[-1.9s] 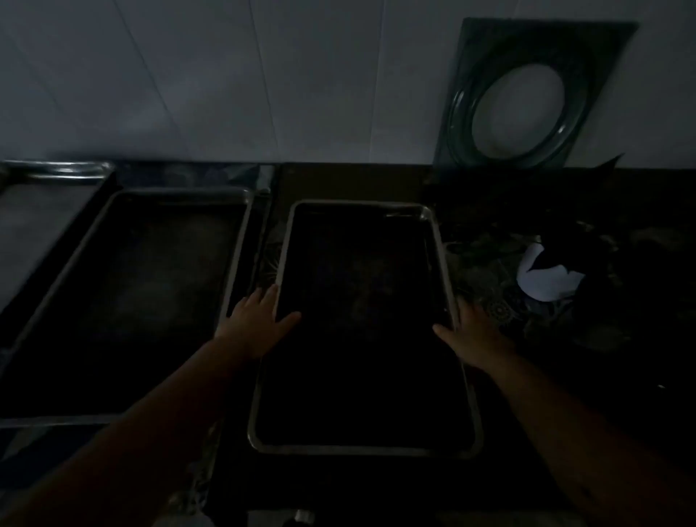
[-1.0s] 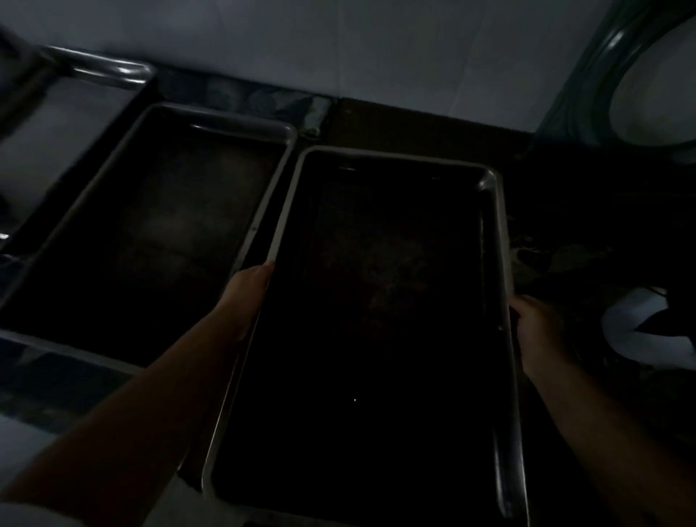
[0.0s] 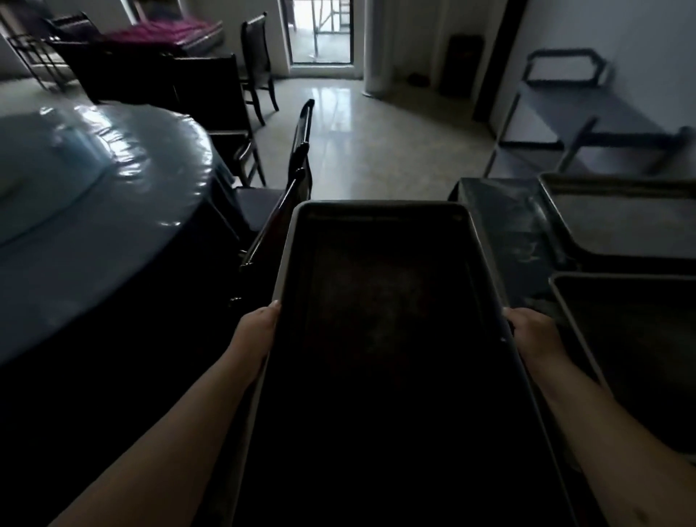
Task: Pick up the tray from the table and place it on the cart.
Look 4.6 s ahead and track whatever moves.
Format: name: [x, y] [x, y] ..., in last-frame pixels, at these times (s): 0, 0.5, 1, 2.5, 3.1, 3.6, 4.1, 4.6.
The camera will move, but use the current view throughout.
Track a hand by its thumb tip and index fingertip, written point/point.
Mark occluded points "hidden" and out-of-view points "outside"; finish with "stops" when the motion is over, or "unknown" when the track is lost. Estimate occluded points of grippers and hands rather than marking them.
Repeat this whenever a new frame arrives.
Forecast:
dark metal tray: [389, 331] [412, 262] [402, 207] [437, 96] [503, 109] [540, 109] [553, 112] [550, 115]
left hand: [280, 301]/[294, 317] [326, 227]/[336, 244] [337, 171]/[346, 184] [401, 52]/[402, 61] [485, 59]/[482, 67] [519, 66]/[517, 74] [530, 73]/[528, 79] [528, 76]/[528, 83]
right hand: [504, 309]/[495, 321] [511, 231]/[506, 247] [473, 172]/[470, 181] [475, 74]/[473, 79] [539, 91]/[531, 102] [581, 91]/[574, 96] [605, 96]/[600, 101] [606, 93]/[602, 103]

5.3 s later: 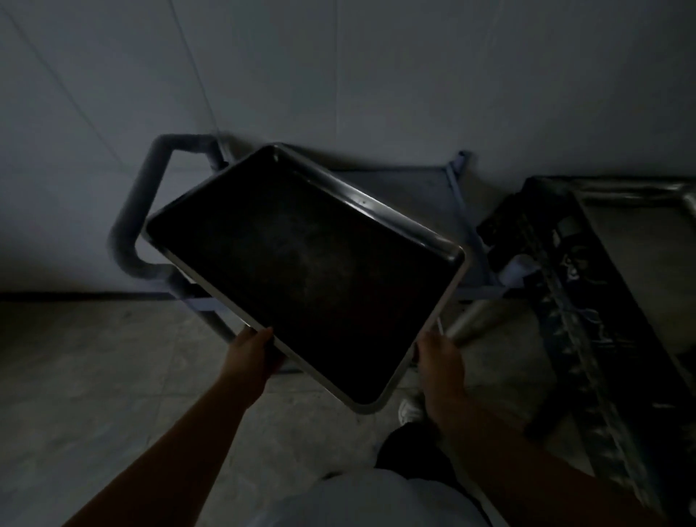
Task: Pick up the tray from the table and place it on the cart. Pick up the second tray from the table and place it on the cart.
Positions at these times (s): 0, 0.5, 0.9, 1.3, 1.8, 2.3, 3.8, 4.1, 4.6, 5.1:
dark metal tray: [310, 266] [318, 248] [324, 242] [318, 240] [336, 203] stops
left hand: [270, 332]/[276, 330] [330, 305]/[335, 309] [380, 275]/[383, 281] [383, 267]/[387, 279] [354, 293]/[334, 272] [389, 384]/[370, 312] outside outside outside outside
right hand: [423, 332]/[414, 342] [451, 270]/[448, 272] [461, 224]/[458, 228] [456, 213]/[457, 218] [420, 284]/[443, 250] [429, 418]/[481, 363] outside outside outside outside

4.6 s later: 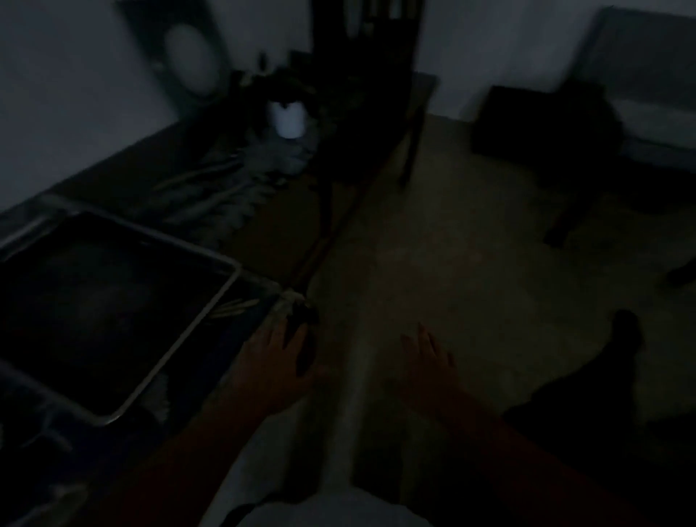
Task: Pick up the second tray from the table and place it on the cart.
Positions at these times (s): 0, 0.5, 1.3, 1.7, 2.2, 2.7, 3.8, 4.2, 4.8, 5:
dark metal tray: [92, 304] [92, 304] [141, 315] [156, 330] [170, 339] [118, 368] outside hidden hidden hidden
left hand: [325, 363]/[302, 321] [164, 381]/[121, 377] [191, 404]/[182, 421] [73, 361]/[26, 394] [15, 372]/[42, 370] outside unknown
right hand: [383, 375]/[404, 331] [210, 339]/[202, 301] [240, 332]/[252, 315] [181, 254]/[192, 247] [173, 229]/[182, 239] [116, 238]/[123, 244] outside unknown

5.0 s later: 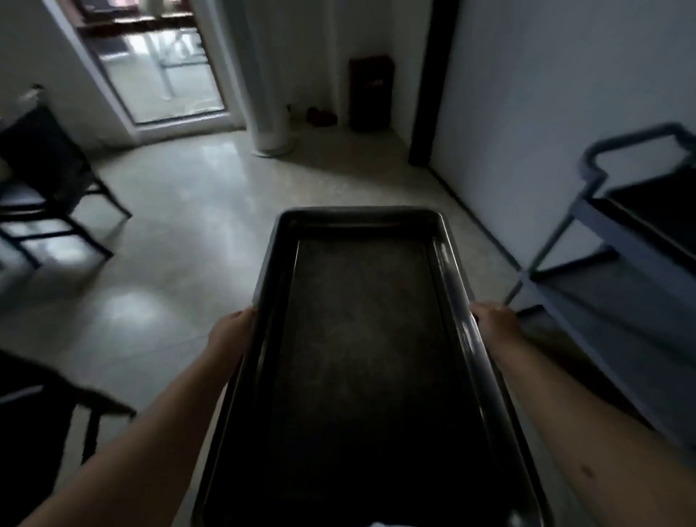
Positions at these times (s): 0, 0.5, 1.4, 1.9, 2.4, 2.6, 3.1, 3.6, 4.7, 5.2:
dark metal tray: [364, 342] [522, 392] [602, 372] [595, 346] [595, 341] [594, 338] [593, 331] [611, 330] [638, 322] [641, 337]
left hand: [264, 303]/[264, 319] [461, 292]/[453, 299] [539, 294]/[528, 307] [555, 291]/[550, 301] [545, 301]/[547, 304] [546, 299]/[549, 307] [545, 307]/[549, 313] [565, 322]/[572, 329] [598, 333]/[591, 329] [618, 341]/[621, 323]
right hand: [471, 320]/[466, 318] [684, 487]/[659, 495] outside/[694, 479] [682, 398]/[671, 400] [682, 378]/[675, 386] [682, 367]/[679, 380] [684, 394]/outside [686, 409]/[672, 408] [641, 375]/[645, 378] [617, 361]/[656, 365]

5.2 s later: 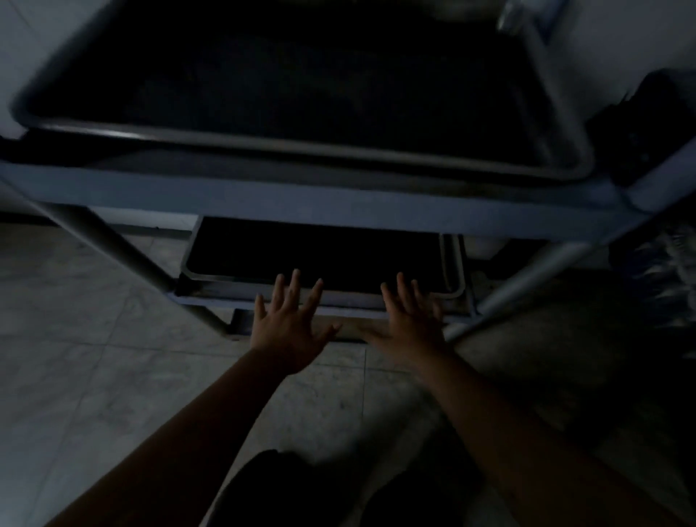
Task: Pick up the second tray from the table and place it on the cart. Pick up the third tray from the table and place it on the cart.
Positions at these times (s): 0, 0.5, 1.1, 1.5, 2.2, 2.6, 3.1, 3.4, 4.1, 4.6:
left hand: [338, 321]/[319, 277] [344, 496]/[270, 291] unknown
right hand: [360, 331]/[385, 283] [409, 503]/[464, 319] unknown

